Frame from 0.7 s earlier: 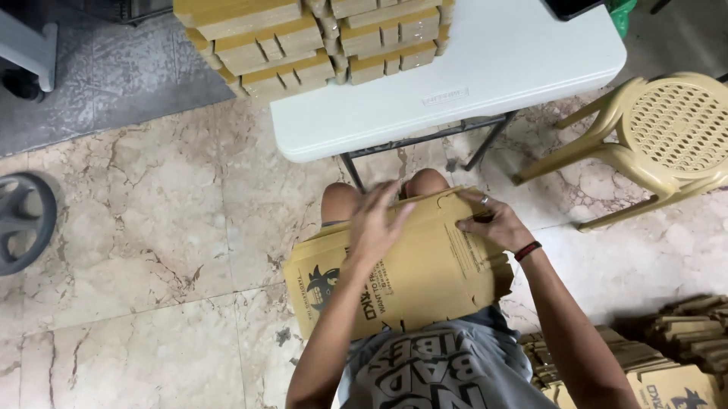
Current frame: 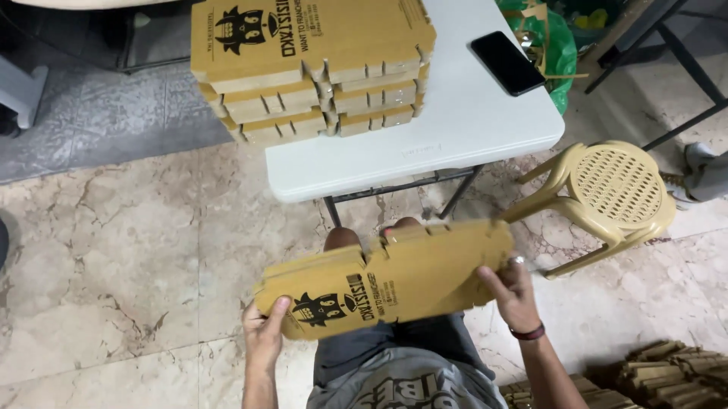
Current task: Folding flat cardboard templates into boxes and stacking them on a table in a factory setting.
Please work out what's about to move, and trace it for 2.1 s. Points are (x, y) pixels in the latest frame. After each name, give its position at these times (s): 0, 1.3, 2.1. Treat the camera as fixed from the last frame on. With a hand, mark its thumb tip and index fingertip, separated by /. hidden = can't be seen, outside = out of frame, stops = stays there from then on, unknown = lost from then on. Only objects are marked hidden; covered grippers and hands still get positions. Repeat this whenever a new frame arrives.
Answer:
bundle of flat printed cardboard templates: (384, 281) outside (312, 10)
left hand: (288, 296)/(286, 296) outside (234, 80)/(191, 39)
right hand: (480, 269)/(481, 249) outside (431, 53)/(451, 65)

